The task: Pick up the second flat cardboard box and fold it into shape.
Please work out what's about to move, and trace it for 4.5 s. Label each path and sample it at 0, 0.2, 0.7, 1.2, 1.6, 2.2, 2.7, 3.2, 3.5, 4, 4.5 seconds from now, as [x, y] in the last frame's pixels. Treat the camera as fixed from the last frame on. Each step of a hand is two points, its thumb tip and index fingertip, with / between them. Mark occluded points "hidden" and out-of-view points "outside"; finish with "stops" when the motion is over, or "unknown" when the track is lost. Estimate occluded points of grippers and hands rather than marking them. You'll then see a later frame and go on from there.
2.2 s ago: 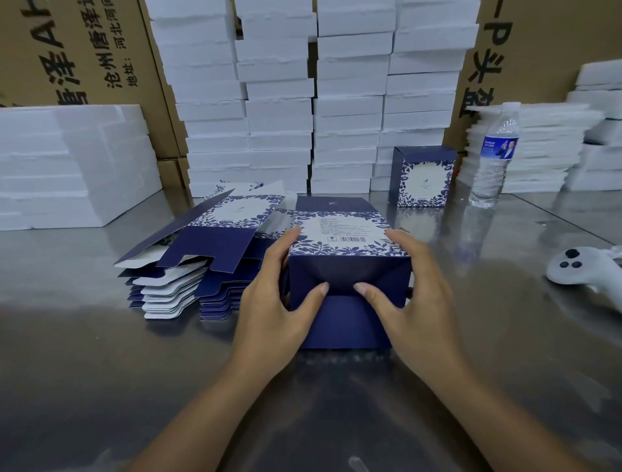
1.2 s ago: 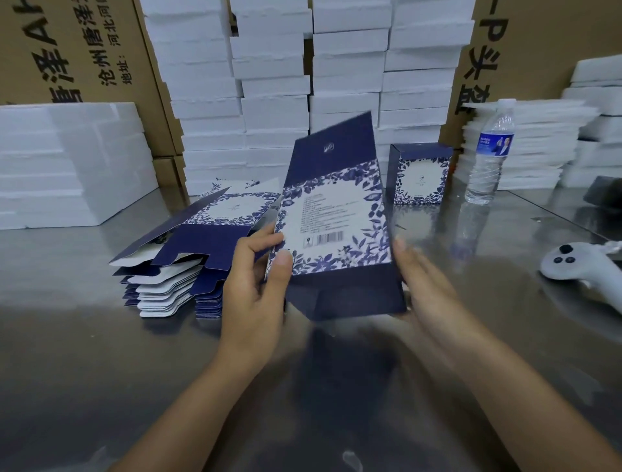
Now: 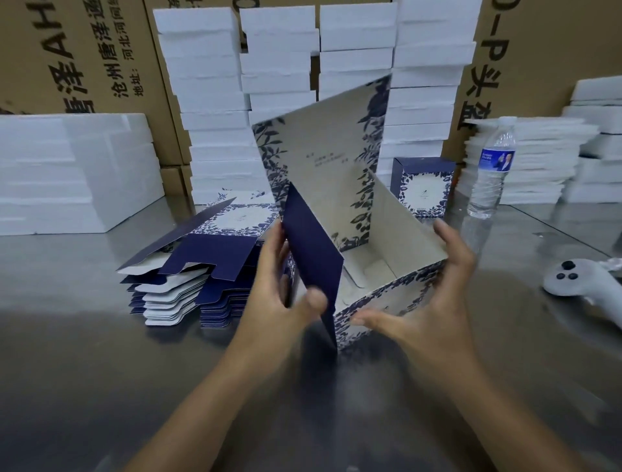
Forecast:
navy floral cardboard box: [362, 272] [352, 268] [345, 264] [353, 267] [350, 271] [358, 306] [359, 300] [350, 286] [356, 289] [354, 289] [345, 302]
left hand: [336, 293]/[288, 214] [366, 311]/[266, 203] [377, 319]/[291, 207] [371, 320]/[295, 210] [363, 315]/[318, 217] [384, 349]/[343, 230] [325, 265]/[330, 263] [320, 262]/[318, 277] [303, 259]/[303, 270] [304, 257]/[296, 271] [317, 271]/[322, 259]
right hand: [346, 323]/[426, 214] [352, 304]/[409, 218] [349, 297]/[347, 258] [327, 311]/[333, 314] [307, 305]/[292, 286] [340, 247]/[334, 251] [341, 273]/[334, 274] [354, 267]/[350, 272] [371, 267]/[374, 280] [390, 262]/[393, 276] [387, 254]/[366, 240]

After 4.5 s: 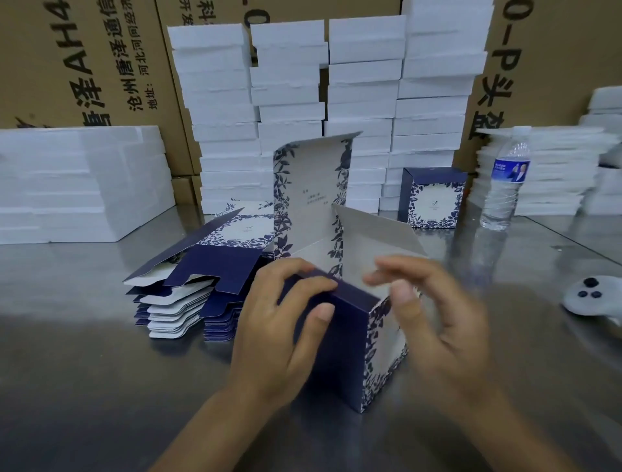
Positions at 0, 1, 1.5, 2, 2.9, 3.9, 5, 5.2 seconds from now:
navy floral cardboard box: [350, 321] [370, 336] [375, 339] [378, 336] [377, 339] [384, 334] stops
left hand: [321, 289]/[327, 275] [310, 290]/[323, 266] [316, 285]/[331, 264] [317, 284]/[332, 267] [317, 284]/[334, 268] [320, 284]/[296, 228] [336, 236]/[343, 237] [352, 250]/[357, 259]
right hand: [394, 273]/[372, 258] [372, 239]/[384, 263] [383, 253]/[403, 260] [398, 262]/[434, 270] [414, 285]/[436, 309] [414, 221]/[396, 231] [355, 250]/[361, 256] [357, 252]/[361, 256]

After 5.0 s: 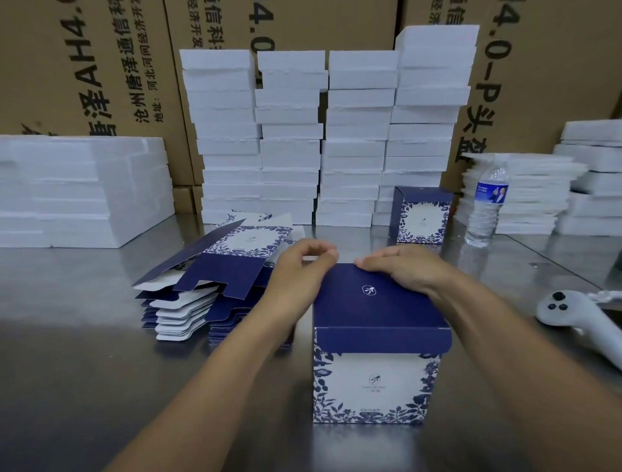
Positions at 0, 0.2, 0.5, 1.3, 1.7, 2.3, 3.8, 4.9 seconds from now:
navy floral cardboard box: [377, 339] [377, 339] [377, 341] [378, 338] [380, 338] [384, 342] [371, 311] [369, 310]
left hand: [336, 249]/[341, 250] [349, 261]/[354, 270] [347, 262]/[350, 267] [336, 259]/[335, 273] [330, 257]/[334, 275] [328, 257]/[324, 282] [354, 290]/[359, 285] [328, 288]/[344, 282]
right hand: [352, 262]/[358, 267] [354, 264]/[357, 267] [355, 266]/[356, 270] [381, 260]/[381, 274] [383, 259]/[381, 269] [399, 260]/[387, 267] [389, 297]/[391, 286] [422, 287]/[405, 280]

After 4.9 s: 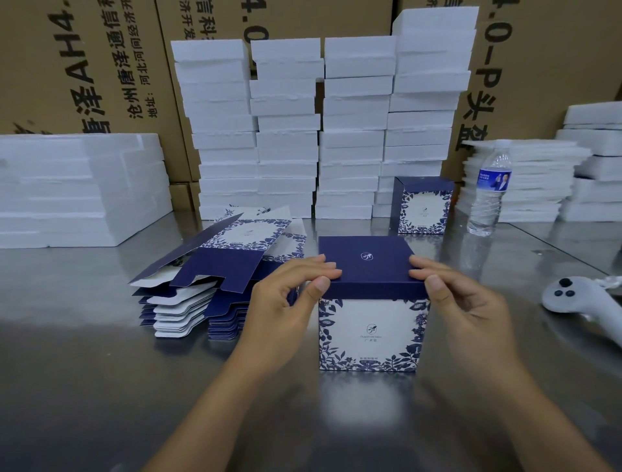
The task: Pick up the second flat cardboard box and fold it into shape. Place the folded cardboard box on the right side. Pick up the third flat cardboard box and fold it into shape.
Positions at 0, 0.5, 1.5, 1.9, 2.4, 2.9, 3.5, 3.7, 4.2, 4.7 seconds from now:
navy floral cardboard box: [370, 300] [375, 299] hidden hidden [376, 202] stops
navy floral cardboard box: [224, 247] [224, 247] [224, 247] [224, 247] [224, 247] [224, 247] [220, 250] [232, 243] [340, 271] [342, 270]
left hand: [328, 278]/[344, 271] [342, 301]/[344, 265] unknown
right hand: [425, 275]/[408, 268] [342, 320]/[378, 264] unknown

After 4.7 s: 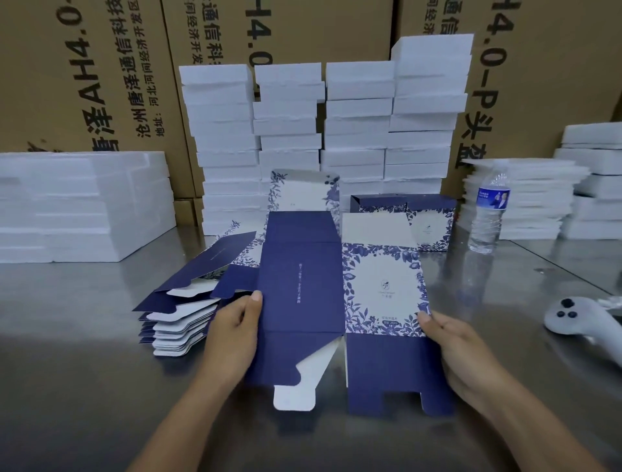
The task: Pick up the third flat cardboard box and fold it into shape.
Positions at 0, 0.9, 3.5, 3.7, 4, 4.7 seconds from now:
navy floral cardboard box: [342, 289] [350, 326] [349, 333] [348, 340] [353, 345] [338, 336]
left hand: [255, 287]/[259, 319] [263, 299]/[255, 329] [314, 328]/[281, 285] [310, 331]/[281, 291] [309, 326]/[288, 293] [251, 292]/[257, 320]
right hand: [413, 313]/[391, 318] [435, 308]/[435, 337] [449, 286]/[413, 298] [446, 286]/[425, 307] [428, 298]/[408, 324] [414, 307]/[425, 338]

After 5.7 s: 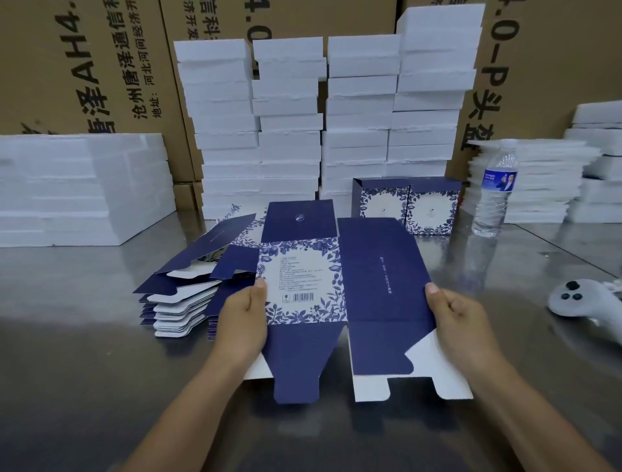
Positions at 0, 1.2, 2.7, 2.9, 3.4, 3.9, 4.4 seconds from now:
navy floral cardboard box: [343, 279] [346, 278] [346, 272] [348, 271] [350, 268] [344, 250] [351, 252]
left hand: [260, 275]/[268, 309] [269, 261]/[302, 259] [304, 284]/[291, 287] [303, 285]/[313, 302] [332, 305]/[327, 306] [336, 306]/[337, 314] [346, 312]/[346, 314]
right hand: [427, 281]/[427, 312] [370, 327]/[380, 279] [413, 288]/[375, 302] [409, 287]/[376, 307] [378, 296]/[380, 330] [386, 293]/[385, 322] [368, 303]/[369, 332]

